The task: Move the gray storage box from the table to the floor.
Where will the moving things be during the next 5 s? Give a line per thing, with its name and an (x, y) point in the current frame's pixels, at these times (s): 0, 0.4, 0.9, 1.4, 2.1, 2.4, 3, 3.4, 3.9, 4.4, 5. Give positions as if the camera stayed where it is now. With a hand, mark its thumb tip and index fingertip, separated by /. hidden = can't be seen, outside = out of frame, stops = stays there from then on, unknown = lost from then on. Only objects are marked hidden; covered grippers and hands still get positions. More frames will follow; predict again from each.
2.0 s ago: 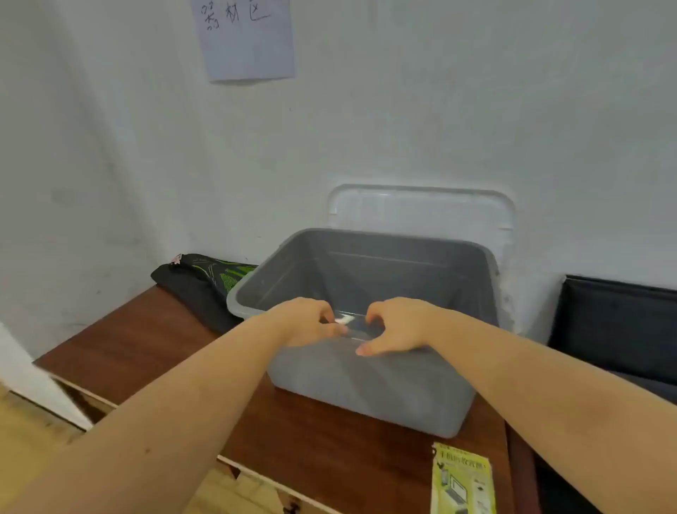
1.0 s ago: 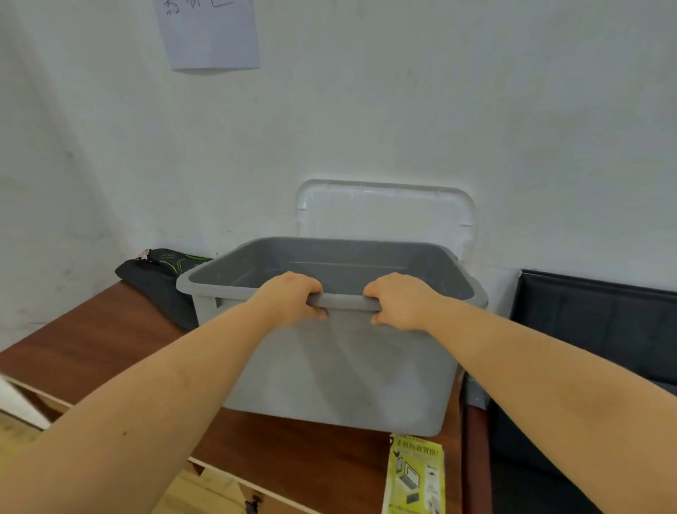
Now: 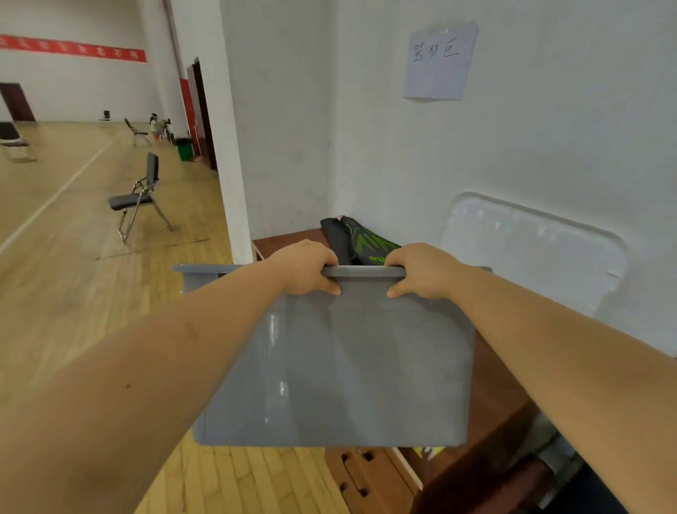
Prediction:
gray plastic storage box: (333, 355) (233, 370) outside outside outside outside outside outside outside outside outside
left hand: (342, 287)/(328, 278) (246, 305)/(230, 297) (171, 462)/(142, 469) outside outside outside outside outside outside outside outside
right hand: (386, 292)/(390, 279) (290, 307)/(295, 292) (228, 443)/(230, 428) outside outside outside outside outside outside outside outside

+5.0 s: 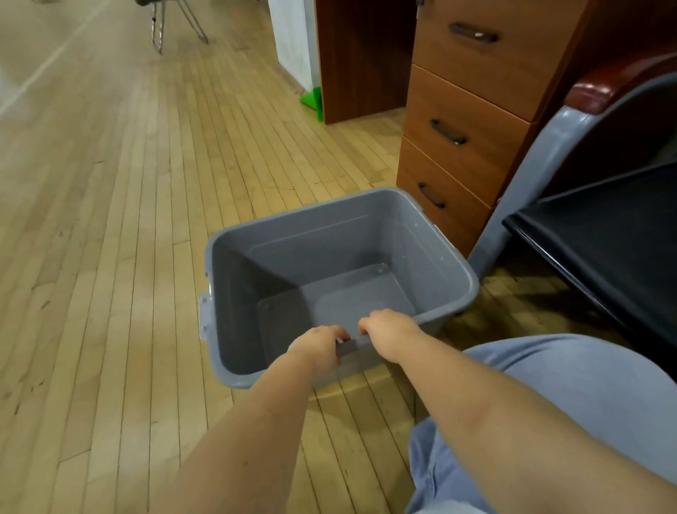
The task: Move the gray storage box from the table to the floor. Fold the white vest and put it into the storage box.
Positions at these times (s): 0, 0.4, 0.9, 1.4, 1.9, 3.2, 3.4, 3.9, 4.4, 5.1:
gray plastic storage box: (336, 288) (352, 326) (504, 288) stops
left hand: (335, 355)/(346, 335) (355, 405)/(367, 375) (364, 444)/(378, 408) (416, 322)/(411, 286) (669, 162)/(669, 148) unknown
right hand: (377, 332)/(364, 329) (404, 375)/(384, 367) (416, 418)/(402, 408) (443, 335)/(438, 295) outside unknown

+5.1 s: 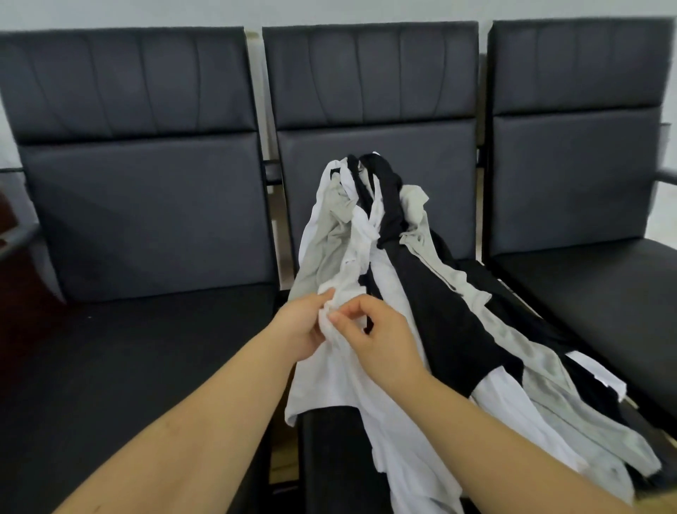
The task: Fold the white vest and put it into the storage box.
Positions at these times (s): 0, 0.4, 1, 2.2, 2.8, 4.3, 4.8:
white vest: (349, 366) (344, 386) (300, 428) outside outside outside outside
left hand: (337, 293)/(344, 299) (335, 307)/(350, 313) (270, 326)/(281, 337) (160, 488)/(210, 469) (181, 453)/(224, 455) (149, 459)/(177, 463) outside
right hand: (328, 310)/(331, 314) (348, 264)/(335, 283) (252, 404)/(264, 393) outside (226, 434)/(217, 454) outside (218, 513)/outside

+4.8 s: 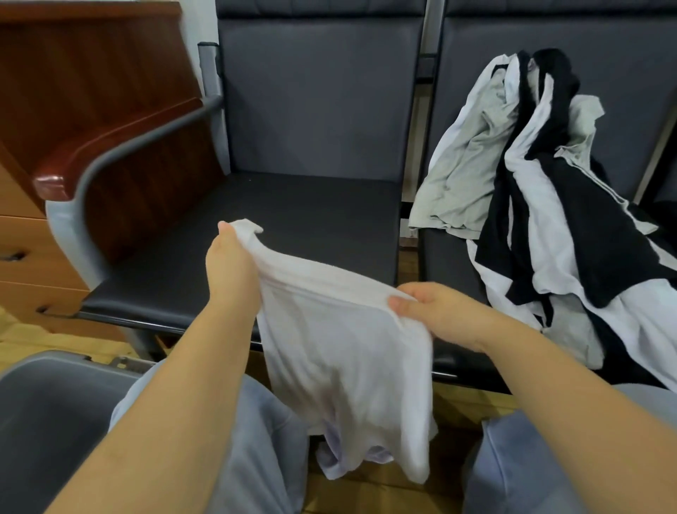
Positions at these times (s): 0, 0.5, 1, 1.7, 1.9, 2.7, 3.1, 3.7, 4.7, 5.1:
white vest: (349, 355) (371, 343) (398, 367) (379, 338) (389, 361) (361, 340) (363, 342) (404, 377) (391, 345) (390, 361)
left hand: (239, 234)/(228, 237) (254, 219)/(234, 222) (433, 307)/(428, 277) (346, 237)/(343, 234) (414, 274)/(415, 275) (341, 226)/(346, 243) (271, 220)/(293, 236) (384, 298)/(365, 368) (385, 339)/(386, 331) (351, 310)/(344, 324)
right hand: (383, 298)/(382, 315) (426, 307)/(444, 315) (395, 274)/(402, 278) (430, 257)/(427, 268) (423, 257)/(416, 256) (359, 325)/(338, 327) (365, 353)/(353, 346) (456, 322)/(421, 314) (441, 336)/(411, 333) (435, 346)/(409, 342)

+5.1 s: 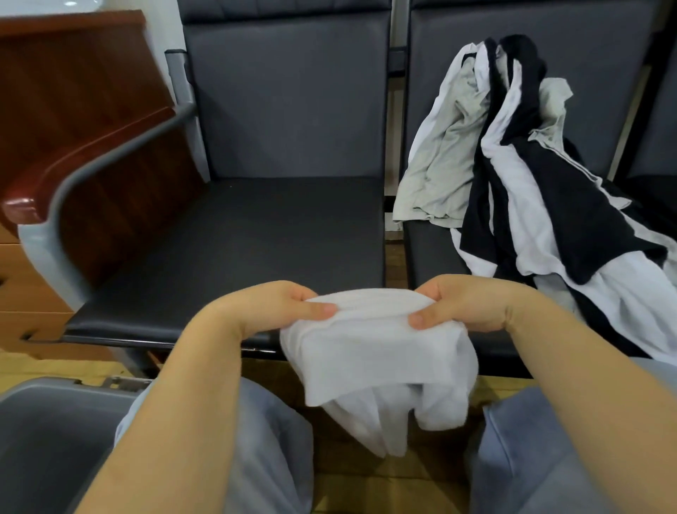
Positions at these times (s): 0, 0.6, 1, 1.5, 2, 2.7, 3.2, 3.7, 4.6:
white vest: (381, 355) (386, 323) (408, 369) (395, 318) (382, 331) (364, 320) (374, 333) (376, 323) (364, 336)
left hand: (340, 308)/(334, 323) (345, 287)/(345, 291) (403, 315)/(411, 314) (379, 352)/(396, 318) (380, 285)/(401, 300) (329, 254)/(356, 260) (311, 248)/(323, 254) (313, 257)/(345, 270) (318, 235)/(317, 235)
right hand: (422, 336)/(399, 335) (431, 293)/(425, 303) (417, 301)/(397, 313) (408, 274)/(395, 294) (414, 244)/(419, 249) (373, 267)/(375, 274) (385, 256)/(377, 281) (442, 226)/(415, 237) (403, 249)/(387, 242)

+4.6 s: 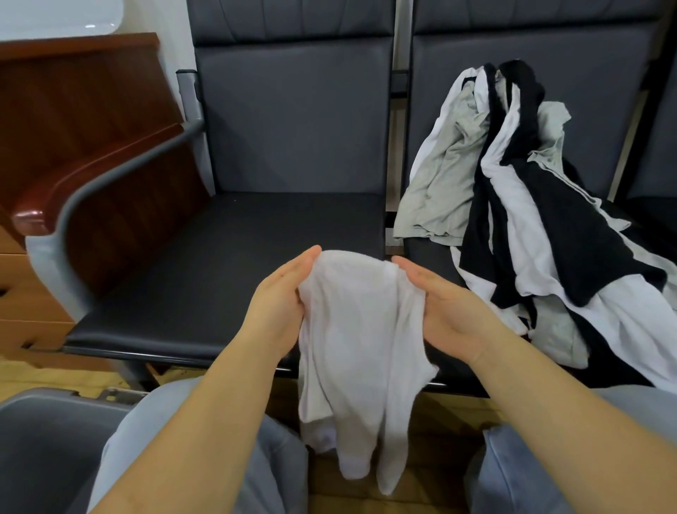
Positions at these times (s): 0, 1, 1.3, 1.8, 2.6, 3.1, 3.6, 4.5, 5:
white vest: (362, 355) (362, 364) (359, 375) (354, 381) (324, 383) (308, 311) (321, 332) (305, 293) (303, 319)
left hand: (317, 253)/(317, 253) (301, 257)/(303, 240) (288, 255)/(310, 260) (294, 271)/(264, 269) (134, 172)/(173, 157) (158, 160)/(171, 119) (303, 271)/(268, 235) (275, 226)/(257, 217) (257, 277)/(240, 257)
right hand: (401, 269)/(386, 261) (408, 265)/(406, 240) (404, 259)/(405, 251) (398, 223)/(398, 192) (441, 163)/(452, 151) (401, 137)/(380, 125) (322, 267)/(338, 228) (311, 224)/(324, 228) (333, 257)/(330, 247)

